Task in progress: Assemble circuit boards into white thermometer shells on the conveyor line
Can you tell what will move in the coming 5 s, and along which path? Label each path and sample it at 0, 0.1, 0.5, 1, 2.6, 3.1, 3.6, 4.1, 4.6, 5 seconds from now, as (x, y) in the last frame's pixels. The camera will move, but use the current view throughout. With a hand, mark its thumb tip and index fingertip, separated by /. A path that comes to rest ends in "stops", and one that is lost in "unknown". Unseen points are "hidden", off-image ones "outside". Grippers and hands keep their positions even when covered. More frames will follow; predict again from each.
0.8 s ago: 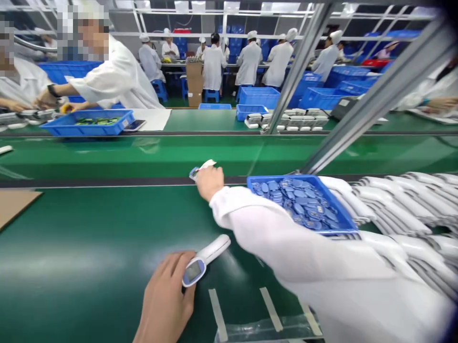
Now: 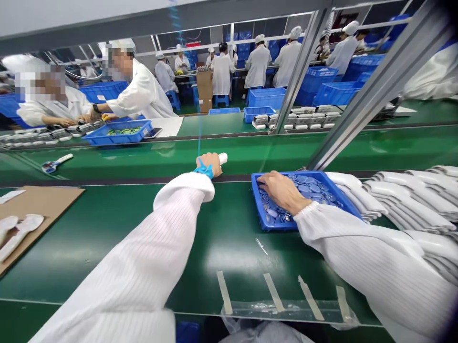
white thermometer with blue display: (222, 158) (223, 166) (236, 203) (297, 254) (276, 259) (196, 163) (211, 167) stops
thermometer body with circuit board: (203, 186) (202, 189) (199, 198) (199, 198) (199, 198) (199, 198) (217, 214) (252, 261) (263, 264) (257, 262)
small blue oval cover: hidden hidden (267, 200) (264, 238) (221, 237) hidden hidden hidden hidden hidden
left hand: (222, 174)/(215, 167) (227, 172)/(217, 168) (229, 212)/(222, 210) (254, 247)/(252, 244) (230, 225)/(228, 246) (177, 155)/(174, 172) (220, 214)/(215, 218) (259, 262)/(255, 260) (263, 265)/(259, 262) (264, 268)/(260, 269)
right hand: (261, 185)/(259, 187) (260, 183)/(260, 188) (267, 200)/(260, 198) (266, 241)/(250, 233) (243, 276)/(245, 280) (268, 267)/(264, 250) (266, 257)/(260, 250) (270, 256)/(264, 264) (332, 276)/(326, 260) (282, 270)/(257, 255)

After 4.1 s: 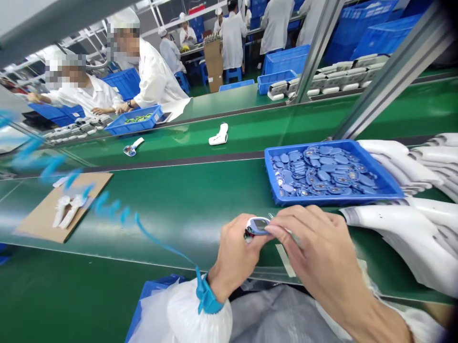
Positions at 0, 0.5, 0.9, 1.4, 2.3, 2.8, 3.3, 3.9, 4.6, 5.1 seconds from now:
thermometer body with circuit board: (259, 227) (273, 232) (266, 229) (262, 232) (267, 234) (275, 238) (268, 237) (276, 248) (278, 253) (271, 250)
white thermometer shell half: hidden hidden hidden hidden (395, 215) (349, 228) (318, 236) (299, 219) (296, 221) (306, 224)
left hand: (269, 231)/(264, 229) (273, 233)/(269, 232) (274, 237)/(270, 237) (277, 245)/(274, 242) (264, 227)/(263, 229) (279, 245)/(268, 233) (254, 214)/(276, 227) (268, 238)/(265, 231) (271, 249)/(269, 241) (261, 229)/(273, 240)
right hand: (278, 222)/(273, 230) (350, 246)/(345, 230) (292, 237)/(266, 223) (293, 240)/(266, 232) unknown

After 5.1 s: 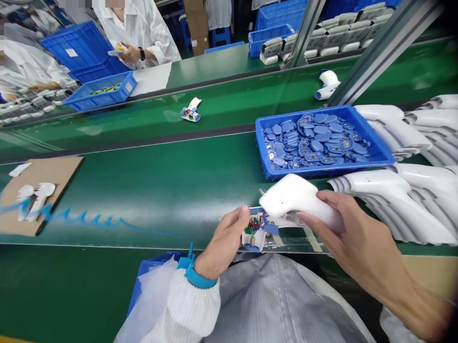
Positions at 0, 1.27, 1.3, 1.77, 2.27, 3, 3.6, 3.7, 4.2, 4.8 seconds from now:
thermometer body with circuit board: (260, 226) (245, 221) (244, 221) (238, 212) (218, 198) (254, 100) (238, 111) (220, 141) (259, 199) (271, 201)
thermometer body with circuit board: (191, 111) (191, 111) (191, 111) (191, 111) (191, 111) (191, 111) (213, 123) (215, 124) (192, 196) (192, 196)
white thermometer shell half: (297, 197) (242, 228) (242, 228) (239, 217) (213, 205) (254, 104) (238, 115) (220, 145) (258, 205) (269, 206)
small blue oval cover: hidden hidden hidden hidden hidden hidden (345, 173) (334, 177) (270, 195) (286, 198)
left hand: (250, 206)/(262, 216) (254, 231)/(255, 217) (255, 231)/(257, 218) (254, 223)/(245, 211) (216, 208)/(211, 201) (241, 114)/(244, 106) (228, 121)/(228, 117) (210, 147)/(212, 141) (269, 213)/(257, 210) (277, 214)/(266, 213)
right hand: (305, 217)/(312, 196) (231, 190)/(249, 214) (230, 190)/(248, 214) (235, 181)/(243, 205) (273, 139)/(269, 141) (308, 121)/(297, 124) (353, 170)/(332, 175) (344, 173)/(321, 179) (281, 200)/(270, 197) (290, 203)/(278, 190)

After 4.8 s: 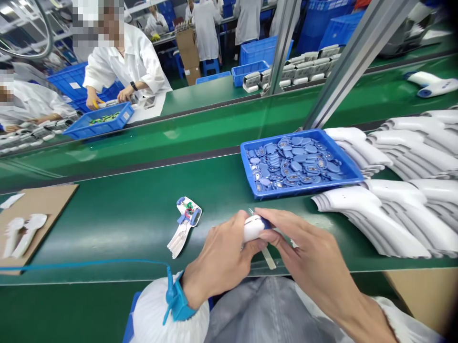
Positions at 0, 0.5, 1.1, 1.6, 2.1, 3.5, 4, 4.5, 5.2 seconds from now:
thermometer body with circuit board: (255, 226) (259, 246) (247, 243) (242, 246) (231, 254) (211, 220) (180, 142) (189, 146) (189, 146)
thermometer body with circuit board: (185, 223) (185, 223) (185, 223) (185, 223) (185, 223) (185, 223) (185, 223) (187, 213) (181, 223)
white thermometer shell half: (253, 232) (260, 251) (248, 240) (248, 245) (245, 254) (218, 220) (174, 142) (189, 145) (189, 145)
white thermometer shell half: hidden hidden hidden hidden hidden (288, 214) (351, 205) (256, 218) (135, 234)
small blue oval cover: (266, 224) (232, 242) hidden hidden (223, 219) hidden hidden hidden hidden
left hand: (262, 239)/(253, 238) (243, 228)/(239, 246) (215, 217)/(224, 236) (236, 203)/(230, 225) (234, 208)/(230, 233) (195, 203)/(218, 208) (164, 145)/(166, 150) (198, 216)/(194, 208) (137, 229)/(136, 232)
right hand: (270, 229)/(257, 217) (277, 245)/(272, 236) (256, 234)/(263, 266) (247, 247)/(246, 251) (245, 265)/(243, 263) (229, 222)/(225, 216) (359, 223)/(371, 208) unknown

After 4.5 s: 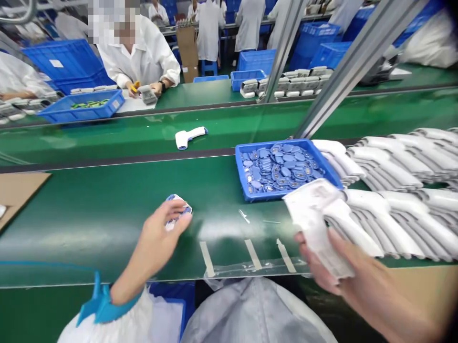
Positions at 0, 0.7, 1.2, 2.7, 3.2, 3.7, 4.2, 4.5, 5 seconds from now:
thermometer body with circuit board: (177, 210) (172, 219) (188, 218) (229, 234) (236, 230) (253, 221) (238, 228) (232, 222) (208, 215)
white thermometer shell half: (246, 217) (128, 226) (138, 220) (140, 219) (168, 226) (200, 213) (221, 290) stops
left hand: (191, 213)/(186, 205) (123, 223)/(121, 227) (131, 226)/(119, 222) (137, 221)/(126, 213) (168, 229)/(158, 211) (188, 215)/(187, 209) (233, 238)/(232, 217) (234, 227)/(233, 222) (204, 218)/(203, 212)

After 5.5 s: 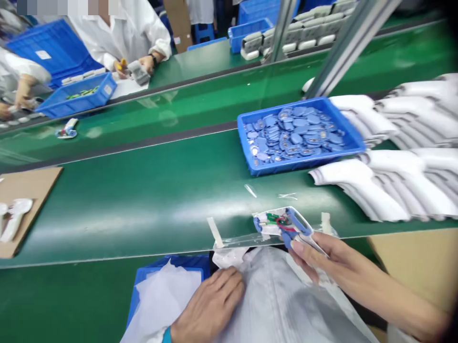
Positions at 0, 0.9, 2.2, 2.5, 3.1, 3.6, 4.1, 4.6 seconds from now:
thermometer body with circuit board: (286, 227) (284, 216) (266, 225) (270, 218) (267, 213) (270, 227) (245, 217) (245, 223)
white thermometer shell half: (229, 257) (193, 254) (184, 198) (172, 195) (244, 224) (270, 239) (233, 229) (226, 235)
left hand: (238, 292)/(250, 281) (177, 259)/(179, 231) (238, 206)/(231, 198) (174, 201)/(159, 196) (215, 220)/(211, 198) (242, 238)/(254, 219) (257, 241)/(239, 221) (252, 242)/(242, 224)
right hand: (291, 245)/(307, 272) (291, 224)/(292, 251) (267, 223)/(279, 258) (275, 226)/(282, 254) (275, 227)/(264, 242) (262, 255)/(251, 254) (239, 223)/(232, 214) (241, 232)/(239, 216)

